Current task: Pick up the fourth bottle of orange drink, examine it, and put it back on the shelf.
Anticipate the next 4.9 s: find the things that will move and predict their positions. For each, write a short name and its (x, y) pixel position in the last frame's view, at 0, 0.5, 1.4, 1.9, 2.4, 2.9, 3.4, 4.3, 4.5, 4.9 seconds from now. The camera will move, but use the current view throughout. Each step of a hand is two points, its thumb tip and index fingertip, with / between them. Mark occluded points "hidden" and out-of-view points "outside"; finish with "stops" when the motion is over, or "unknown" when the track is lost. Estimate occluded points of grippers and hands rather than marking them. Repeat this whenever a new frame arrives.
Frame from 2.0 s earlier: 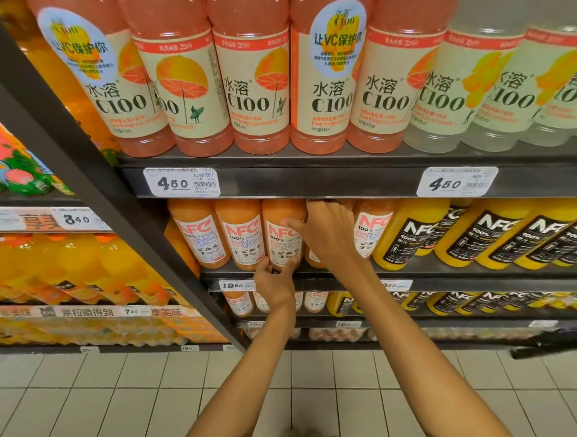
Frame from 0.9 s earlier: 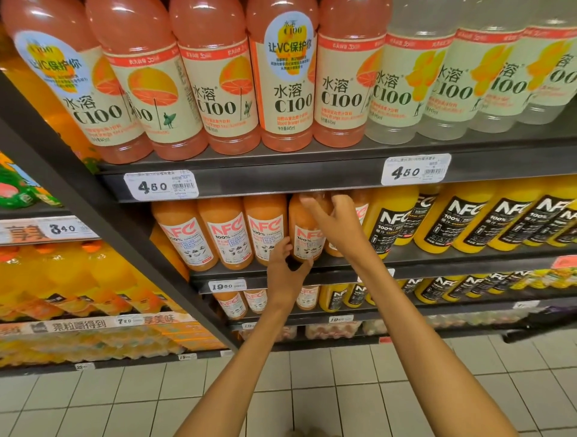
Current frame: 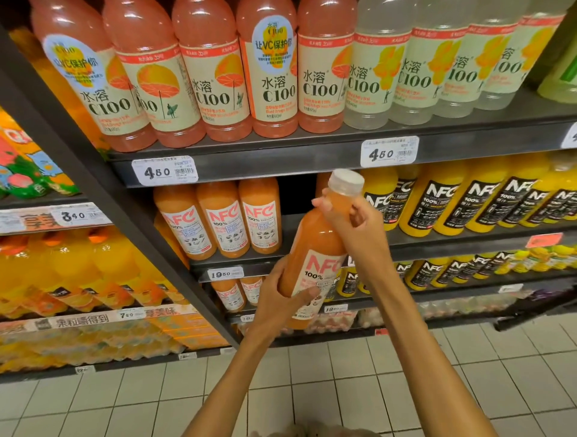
orange NFC juice bottle with white label: (317, 255) (322, 292) (354, 307) (412, 320) (436, 324) (391, 308) (384, 327) (404, 322) (420, 318) (416, 314)
left hand: (325, 286)/(301, 255) (291, 278)/(325, 281) (322, 288)/(348, 282) (357, 297)/(395, 306) (390, 301)/(423, 300) (371, 301)/(385, 301) (378, 324)/(388, 307) (323, 290)/(354, 285) (319, 274)/(362, 274) (303, 279)/(339, 290)
right hand: (321, 201)/(322, 193) (361, 184)/(328, 202) (356, 184)/(346, 201) (400, 198)/(370, 218) (399, 201)/(371, 224) (361, 212)/(347, 224) (334, 248)/(329, 256) (403, 200)/(371, 210) (433, 214)/(378, 205) (409, 298)/(408, 243)

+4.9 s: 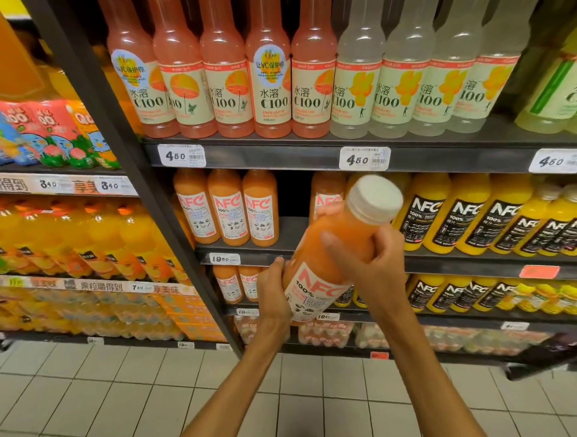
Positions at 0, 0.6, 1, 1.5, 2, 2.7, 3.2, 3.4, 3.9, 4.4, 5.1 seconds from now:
orange NFC juice bottle with white label: (329, 261) (328, 257) (329, 266) (325, 264) (330, 260) (329, 264) (314, 272) (302, 249) (296, 216) (291, 214) (291, 211)
left hand: (278, 258)/(304, 269) (284, 255)/(306, 259) (301, 263)/(325, 278) (296, 247)/(330, 260) (315, 244)/(333, 256) (334, 270)/(326, 263) (323, 278)/(317, 272) (309, 264)/(298, 252) (298, 234)/(281, 228) (299, 241)/(279, 226) (300, 234)/(282, 228)
right hand: (322, 245)/(337, 213) (316, 245)/(313, 215) (328, 185)/(324, 197) (346, 178)/(327, 188) (350, 170)/(345, 187) (337, 187)/(334, 203) (312, 208)/(311, 224) (302, 196)/(299, 208) (296, 180)/(307, 191) (288, 184)/(292, 194) (290, 189)/(298, 194)

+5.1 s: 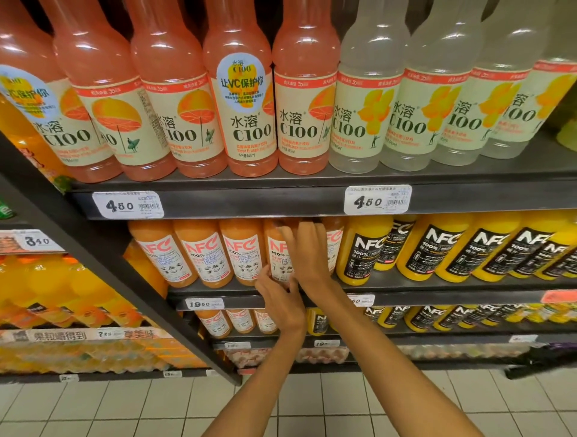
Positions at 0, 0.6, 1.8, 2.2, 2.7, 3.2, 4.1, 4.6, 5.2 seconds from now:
orange NFC juice bottle with white label: (333, 243) (325, 253) (339, 350) (348, 406) outside outside outside outside outside
left hand: (294, 274)/(272, 266) (317, 276)/(307, 250) (336, 352)/(324, 324) (318, 354)/(328, 346) (315, 370)/(370, 385) (312, 368)/(351, 359) (322, 376)/(365, 374) (346, 419)/(362, 393) outside/(359, 400)
right hand: (279, 226)/(289, 233) (326, 226)/(319, 233) (336, 233)/(332, 236) (347, 240)/(340, 249) (376, 253)/(333, 269) (378, 254)/(350, 261) (355, 260)/(338, 275) (329, 299)/(327, 312) (341, 274)/(327, 280)

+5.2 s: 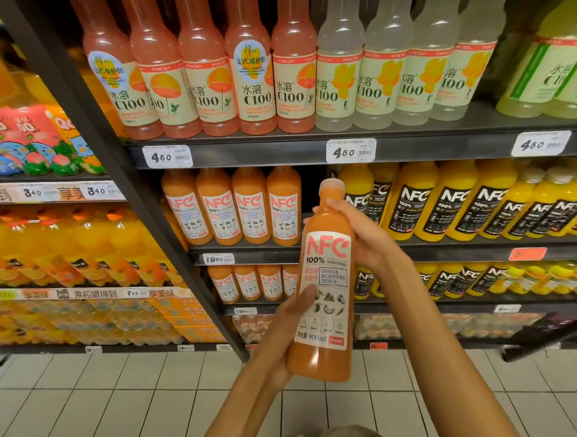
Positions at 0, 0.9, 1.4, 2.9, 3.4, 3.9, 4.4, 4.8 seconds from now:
orange NFC juice bottle with white label: (325, 284) (329, 243) (339, 242) (324, 236) (330, 259) (329, 269) (316, 226) (315, 206)
left hand: (325, 300)/(334, 287) (331, 269)/(303, 218) (334, 286)/(319, 247) (294, 246)/(316, 246) (299, 258)/(335, 270) (324, 276)/(335, 275) (328, 262)/(314, 240) (328, 241)/(312, 228)
right hand: (323, 203)/(313, 212) (321, 272)/(313, 222) (341, 165)/(334, 177) (324, 162)/(315, 168) (343, 161)/(314, 183) (330, 198)/(328, 215) (315, 176)/(312, 181) (310, 176)/(309, 171)

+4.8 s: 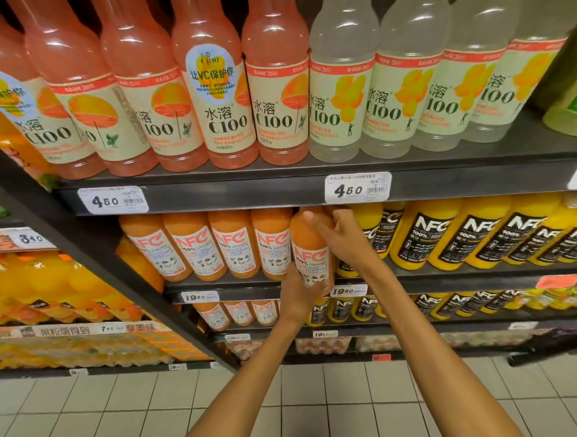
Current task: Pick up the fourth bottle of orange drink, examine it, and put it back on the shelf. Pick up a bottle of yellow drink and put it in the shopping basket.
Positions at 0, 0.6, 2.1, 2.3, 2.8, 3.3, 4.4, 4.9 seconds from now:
orange NFC juice bottle with white label: (312, 250) (315, 243) (318, 239) stops
yellow NFC juice bottle with black label: (365, 223) (365, 223) (392, 277) (420, 303) outside outside hidden hidden
left hand: (328, 280)/(309, 261) (326, 267)/(303, 268) (393, 323)/(358, 278) (412, 341)/(392, 312) (424, 402)/(438, 401) outside unknown
right hand: (304, 212)/(303, 205) (311, 221)/(328, 205) (420, 218)/(405, 223) (468, 222)/(451, 228) outside/(563, 400) unknown

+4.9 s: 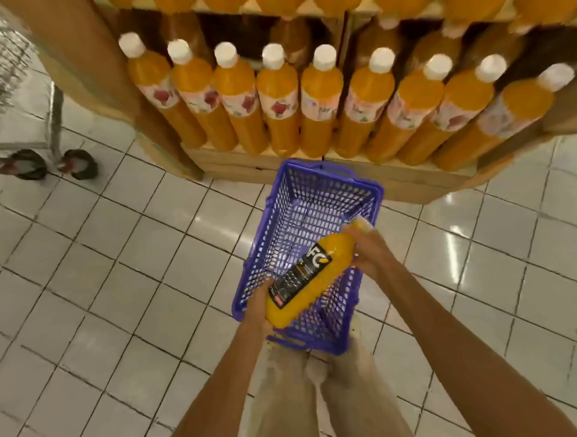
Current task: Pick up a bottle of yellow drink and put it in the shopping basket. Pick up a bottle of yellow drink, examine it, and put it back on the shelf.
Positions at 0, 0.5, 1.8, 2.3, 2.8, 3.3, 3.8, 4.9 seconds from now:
yellow NFC juice bottle with black label: (311, 277) (299, 264) hidden hidden hidden hidden hidden hidden
left hand: (276, 281)/(286, 284) (281, 274)/(274, 278) unknown
right hand: (342, 228)/(343, 224) (321, 244)/(327, 244) unknown

